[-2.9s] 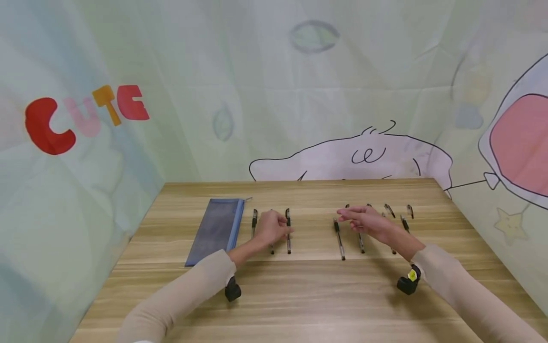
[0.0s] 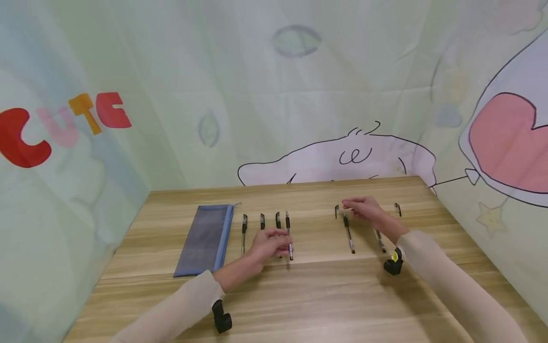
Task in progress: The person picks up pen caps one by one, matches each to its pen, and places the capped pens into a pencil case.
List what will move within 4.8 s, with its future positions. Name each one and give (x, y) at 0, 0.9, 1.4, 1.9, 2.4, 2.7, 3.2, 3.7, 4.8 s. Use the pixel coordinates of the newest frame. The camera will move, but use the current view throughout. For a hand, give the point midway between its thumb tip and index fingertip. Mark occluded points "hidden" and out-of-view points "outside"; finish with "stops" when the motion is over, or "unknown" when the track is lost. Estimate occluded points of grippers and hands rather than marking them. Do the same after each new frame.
black gel pen: (289, 236) (298, 243) (297, 240) (299, 240) (302, 243) stops
clear pen cap with black clip: (337, 211) (336, 212) (333, 206) (318, 200) (308, 200) (305, 201) (303, 204) (301, 214) (301, 220)
left hand: (280, 235) (289, 243) (288, 240) (290, 238) (293, 242) (295, 241) (294, 239) (293, 237) (295, 242)
right hand: (332, 202) (323, 207) (321, 201) (307, 199) (297, 199) (295, 198) (293, 202) (290, 212) (288, 218)

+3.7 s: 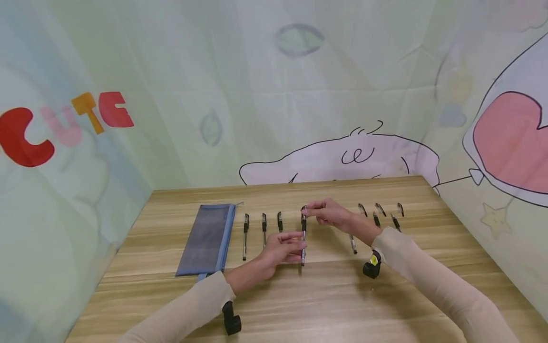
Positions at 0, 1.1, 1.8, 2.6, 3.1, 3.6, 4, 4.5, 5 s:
left hand: (294, 237) (297, 242) (301, 234) (295, 232) (296, 234) (292, 231) (290, 230) (312, 226) (338, 226)
right hand: (292, 211) (289, 218) (293, 212) (303, 210) (318, 214) (320, 215) (327, 214) (345, 207) (358, 205)

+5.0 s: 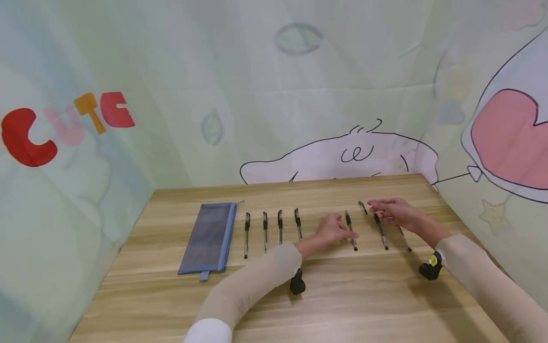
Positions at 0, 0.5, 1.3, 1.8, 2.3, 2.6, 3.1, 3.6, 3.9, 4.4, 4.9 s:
black gel pen: (351, 231) (347, 231) (315, 238) (302, 244) (307, 241) stops
clear pen cap with black clip: (362, 207) (362, 207) (362, 207) (358, 206) (334, 201) (327, 201) (320, 204) (316, 210) (312, 213) stops
left hand: (338, 224) (335, 232) (307, 237) (294, 242) (299, 240) stops
right hand: (358, 203) (358, 205) (355, 202) (346, 207) (321, 201) (314, 201) (308, 203) (302, 212) (300, 212) stops

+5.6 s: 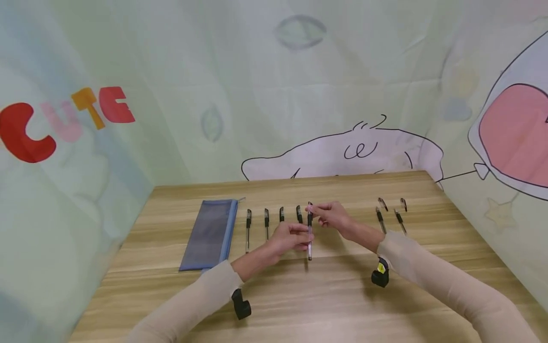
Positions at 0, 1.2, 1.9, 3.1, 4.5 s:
left hand: (301, 233) (306, 223) (310, 227) (320, 221) (372, 230)
right hand: (297, 209) (319, 214) (321, 216) (345, 209) (381, 203)

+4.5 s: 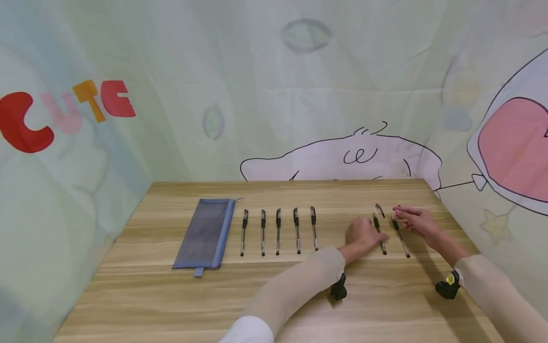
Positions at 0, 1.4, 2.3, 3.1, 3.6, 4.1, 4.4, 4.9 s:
black gel pen: (379, 234) (308, 236) (290, 243) (298, 243) (305, 245) stops
clear pen cap with black clip: (379, 210) (379, 210) (377, 208) (332, 202) (323, 204) (315, 203) (312, 205) (310, 215)
left hand: (369, 235) (301, 232) (282, 239) (290, 240) (297, 243) stops
right hand: (379, 209) (380, 207) (364, 208) (318, 200) (309, 203) (302, 202) (299, 203) (297, 215)

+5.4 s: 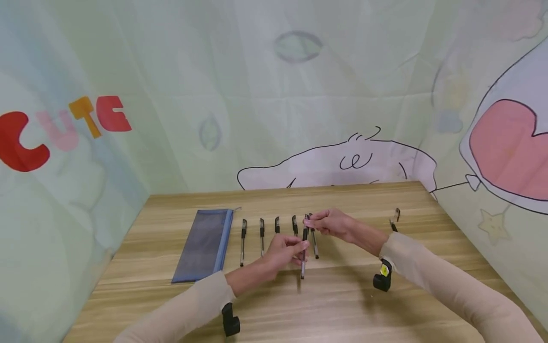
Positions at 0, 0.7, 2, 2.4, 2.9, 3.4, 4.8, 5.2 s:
black gel pen: (304, 250) (314, 240) (331, 228) (335, 230) (340, 237) stops
clear pen cap with black clip: (307, 222) (313, 215) (331, 207) (336, 212) (339, 219) stops
left hand: (299, 243) (307, 236) (322, 224) (328, 230) (328, 238) (328, 238) (389, 248) (386, 246)
right hand: (295, 223) (301, 214) (338, 211) (347, 211) (360, 217) (362, 219) (400, 219) (400, 222)

